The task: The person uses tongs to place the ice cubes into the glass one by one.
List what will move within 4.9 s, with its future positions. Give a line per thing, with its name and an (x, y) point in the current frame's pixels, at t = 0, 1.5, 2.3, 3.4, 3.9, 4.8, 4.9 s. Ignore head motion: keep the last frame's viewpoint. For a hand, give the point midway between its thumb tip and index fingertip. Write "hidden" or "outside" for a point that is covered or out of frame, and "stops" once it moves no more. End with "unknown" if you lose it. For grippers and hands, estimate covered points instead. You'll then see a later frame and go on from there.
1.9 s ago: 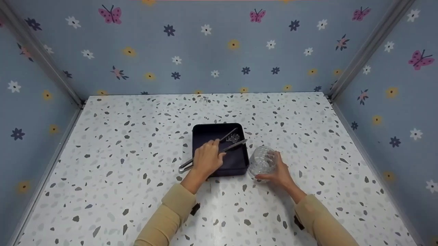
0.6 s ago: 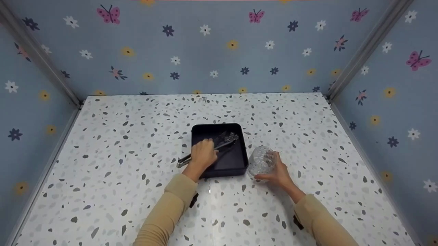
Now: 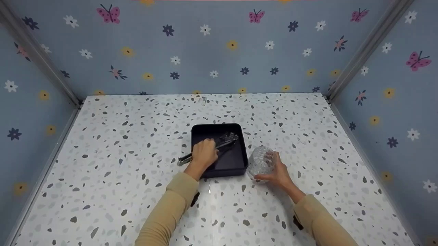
metal tongs: (216, 147) (217, 148) (216, 146) (218, 145) (223, 149) (237, 155) (237, 155)
clear ice cube: hidden (232, 137) (232, 136) (238, 134) (247, 136) (262, 143) (263, 143)
left hand: (210, 145) (209, 147) (208, 146) (214, 144) (221, 147) (234, 152) (235, 152)

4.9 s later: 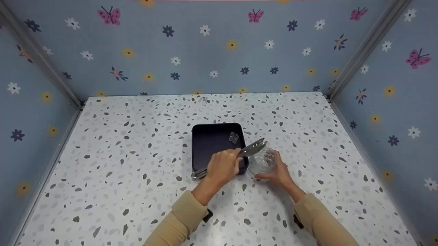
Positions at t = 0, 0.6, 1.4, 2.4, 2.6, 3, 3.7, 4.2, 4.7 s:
metal tongs: (237, 154) (241, 155) (234, 153) (222, 150) stops
left hand: (236, 151) (239, 150) (232, 148) (219, 145) stops

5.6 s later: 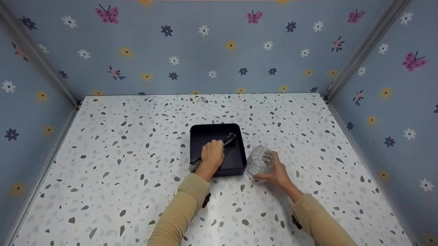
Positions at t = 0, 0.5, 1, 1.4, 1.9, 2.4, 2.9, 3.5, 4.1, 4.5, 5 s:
metal tongs: (220, 148) (220, 147) (219, 147) (217, 147) (215, 147) (219, 149) (226, 151) (235, 155) (240, 155) (238, 154) (231, 149)
clear ice cube: (233, 137) (233, 137) (233, 136) (231, 136) (232, 136) (240, 136) (248, 139) (259, 142) hidden hidden hidden
left hand: (216, 145) (214, 147) (213, 146) (209, 147) (210, 146) (216, 147) (224, 150) (233, 153) (239, 152) (236, 150) (230, 144)

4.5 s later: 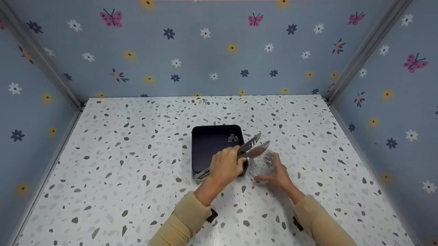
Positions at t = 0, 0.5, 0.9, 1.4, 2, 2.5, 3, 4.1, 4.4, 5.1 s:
metal tongs: (239, 154) (233, 150) (227, 149) (223, 148) stops
left hand: (237, 151) (231, 145) (225, 143) (219, 144) (215, 145) stops

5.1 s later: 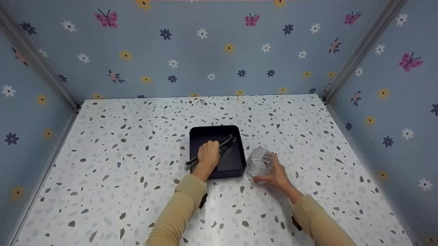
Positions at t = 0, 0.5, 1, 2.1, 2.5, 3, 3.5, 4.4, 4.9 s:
metal tongs: (219, 148) (219, 147) (217, 146) (218, 145) (221, 147) (228, 149) (234, 152) (242, 155) (241, 155)
clear ice cube: (230, 137) (230, 137) (230, 136) (236, 132) (242, 133) (250, 136) (257, 138) (265, 144) hidden
left hand: (212, 146) (211, 147) (210, 146) (214, 145) (218, 146) (225, 147) (231, 150) (239, 152) (239, 151)

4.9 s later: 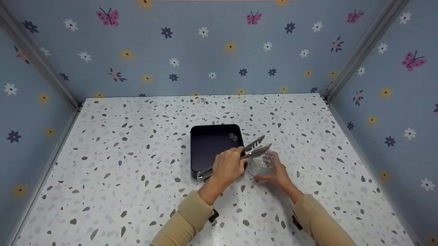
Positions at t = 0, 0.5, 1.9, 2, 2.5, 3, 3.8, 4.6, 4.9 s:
metal tongs: (242, 154) (236, 151) (221, 146) (220, 146) (217, 146) (217, 145) (220, 145) stops
left hand: (239, 150) (234, 147) (217, 142) stops

